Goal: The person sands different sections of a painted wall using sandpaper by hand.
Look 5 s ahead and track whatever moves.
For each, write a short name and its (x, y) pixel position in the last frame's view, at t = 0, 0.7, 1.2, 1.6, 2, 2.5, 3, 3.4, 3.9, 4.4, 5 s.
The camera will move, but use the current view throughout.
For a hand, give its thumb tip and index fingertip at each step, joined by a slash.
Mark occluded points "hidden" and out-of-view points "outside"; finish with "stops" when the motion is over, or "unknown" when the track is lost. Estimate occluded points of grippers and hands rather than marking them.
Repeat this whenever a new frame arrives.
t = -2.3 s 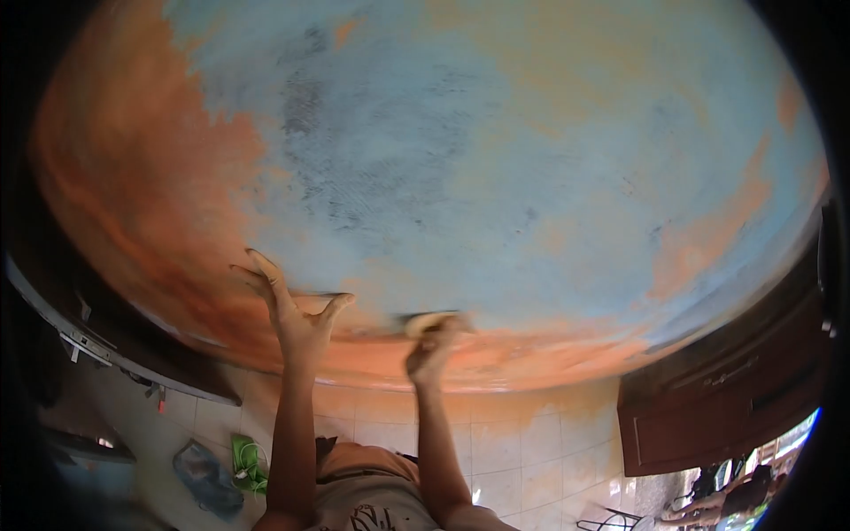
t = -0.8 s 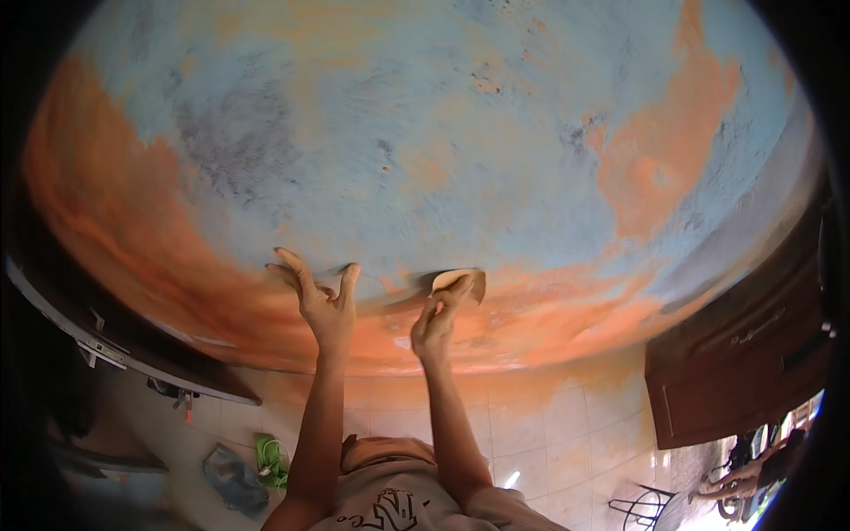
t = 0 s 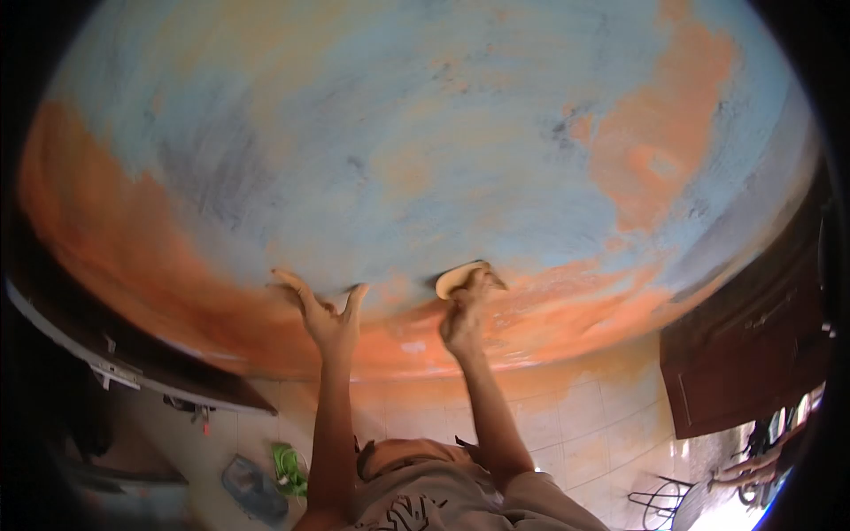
tan sandpaper sheet: (467, 279) (607, 254) (569, 264) (607, 242) (538, 160) (621, 134) (701, 30) (697, 21) (623, 57) (709, 21) outside
left hand: (356, 290)/(276, 274) (357, 282)/(276, 269) (363, 284)/(282, 265) (360, 282)/(281, 267) (369, 287)/(291, 269) (375, 285)/(297, 266) (375, 286)/(296, 265) (374, 287)/(295, 268) (370, 286)/(295, 269) (363, 217)/(293, 186) outside
right hand: (459, 291)/(457, 284) (588, 258)/(590, 248) (554, 271)/(583, 259) (580, 249)/(596, 236) (563, 184)/(590, 148) (596, 156)/(628, 122) (671, 46)/(673, 40) (661, 34)/(703, 17) (618, 80)/(655, 43) (655, 19)/(677, 6) (657, 1)/outside

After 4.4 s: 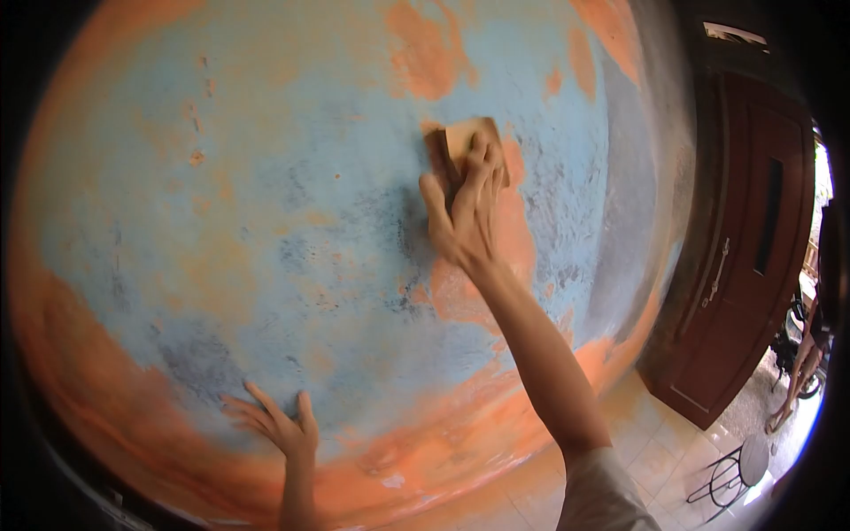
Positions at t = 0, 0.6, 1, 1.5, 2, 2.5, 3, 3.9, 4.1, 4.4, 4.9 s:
tan sandpaper sheet: (474, 150) (429, 166) (433, 133) (476, 47) (480, 65) (480, 103) (483, 67) (504, 46) (478, 92) (488, 68) (478, 90)
left hand: (300, 394)/(248, 380) (301, 229)/(261, 175) unknown
right hand: (429, 189)/(449, 156) (417, 182)/(426, 148) (408, 162)/(400, 124) (447, 60)/(453, 35) (452, 93)/(447, 66) (454, 133)/(458, 96) (462, 92)/(458, 61) (474, 58)/(479, 36) (452, 123)/(455, 86) (461, 83)/(466, 53) (456, 114)/(456, 82)

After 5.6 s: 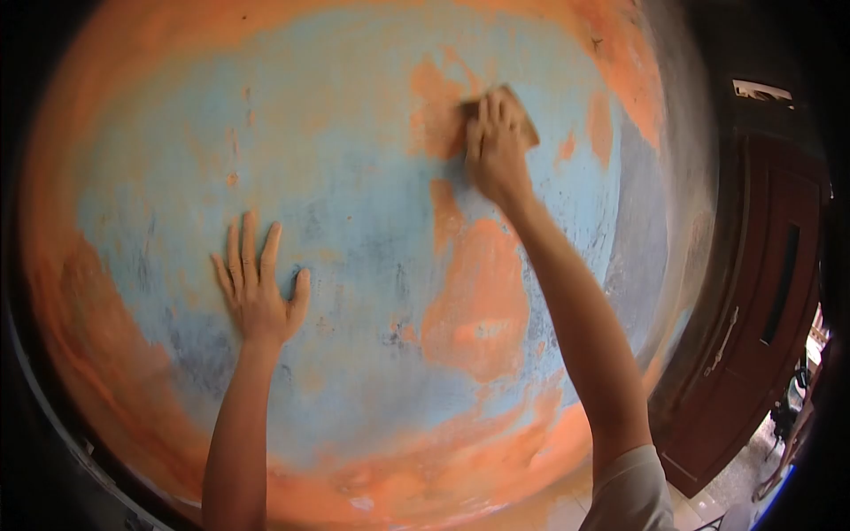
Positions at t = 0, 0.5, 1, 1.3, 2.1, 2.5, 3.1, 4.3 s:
tan sandpaper sheet: (503, 118) (463, 151) (483, 157) (444, 184) (510, 143) (507, 143) (507, 145) (495, 164)
right hand: (472, 129)/(484, 101) (433, 173)/(442, 139) (476, 192)/(466, 160) (429, 220)/(413, 188) (492, 145)/(495, 152) (491, 146)/(504, 136) (477, 143)/(498, 129) (477, 172)/(489, 139)

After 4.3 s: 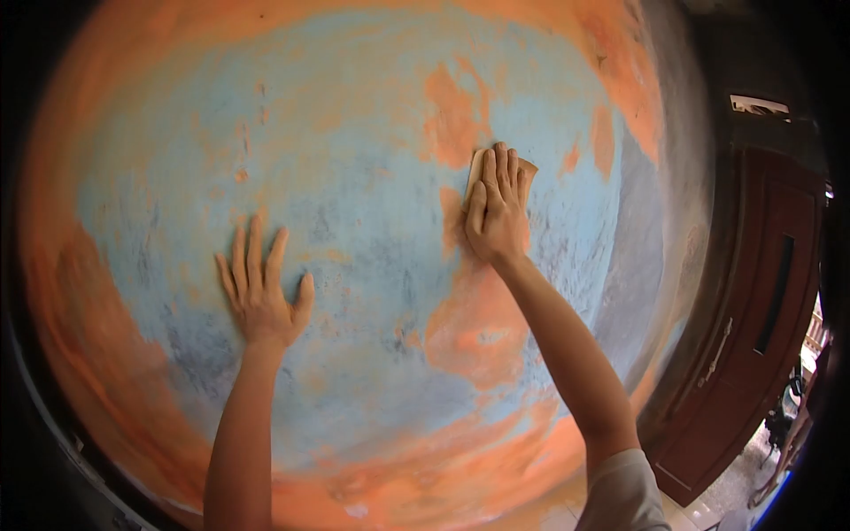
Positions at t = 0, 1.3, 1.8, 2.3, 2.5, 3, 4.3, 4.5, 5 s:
tan sandpaper sheet: (502, 174) (515, 164) (512, 165) (517, 171) (515, 171) (520, 169) (518, 150) (517, 171) (519, 135)
right hand: (484, 182)/(497, 149) (497, 169)/(504, 138) (479, 171)/(496, 142) (477, 181)/(495, 163) (479, 179)/(504, 155) (484, 172)/(495, 146) (487, 151)/(484, 141) (492, 165)/(491, 156) (492, 131)/(489, 123)

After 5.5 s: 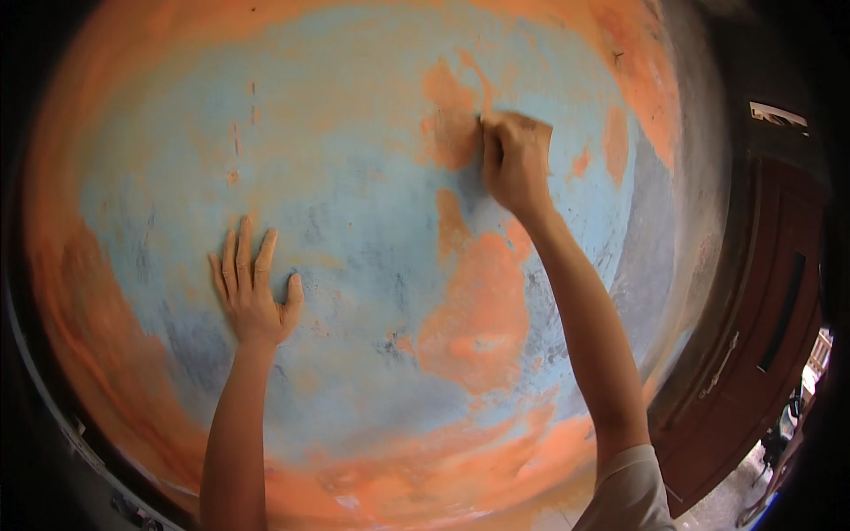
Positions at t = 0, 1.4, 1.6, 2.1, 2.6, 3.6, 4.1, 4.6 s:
tan sandpaper sheet: (518, 137) (524, 128) (515, 93) (523, 113) (511, 81) (528, 140) (523, 118) (504, 70)
right hand: (488, 133)/(484, 130) (502, 118)/(494, 112) (485, 90)/(482, 89) (498, 104)/(493, 104) (482, 76)/(478, 75) (502, 140)/(495, 136) (493, 104)/(486, 103) (474, 63)/(468, 62)

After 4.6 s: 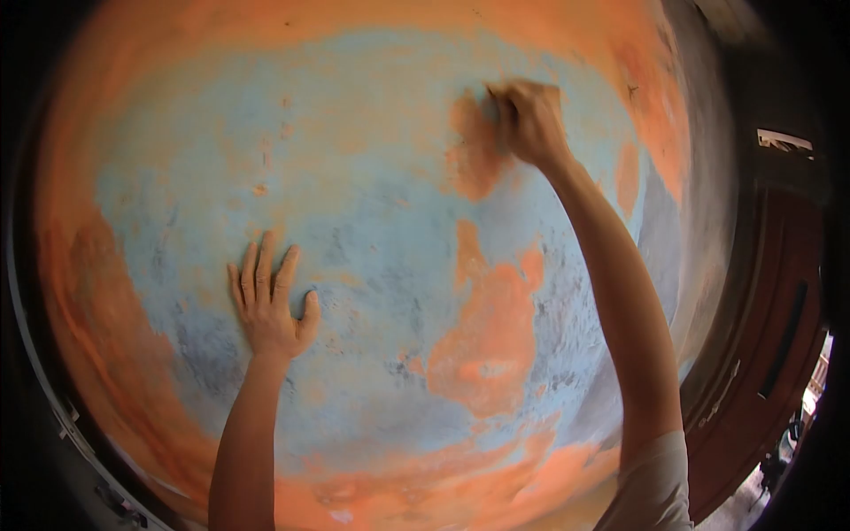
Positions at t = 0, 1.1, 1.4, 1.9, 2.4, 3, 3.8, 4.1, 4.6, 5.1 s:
tan sandpaper sheet: (529, 105) (519, 93) (518, 91) (523, 115) (523, 85) (521, 85) (524, 103) (515, 86) (516, 137) (543, 92)
right hand: (500, 97)/(494, 95) (491, 89)/(487, 93) (488, 78)/(485, 85) (495, 101)/(496, 109) (494, 73)/(495, 87) (495, 70)/(494, 78) (499, 95)/(494, 95) (492, 82)/(485, 85) (486, 135)/(480, 134) (519, 82)/(514, 83)

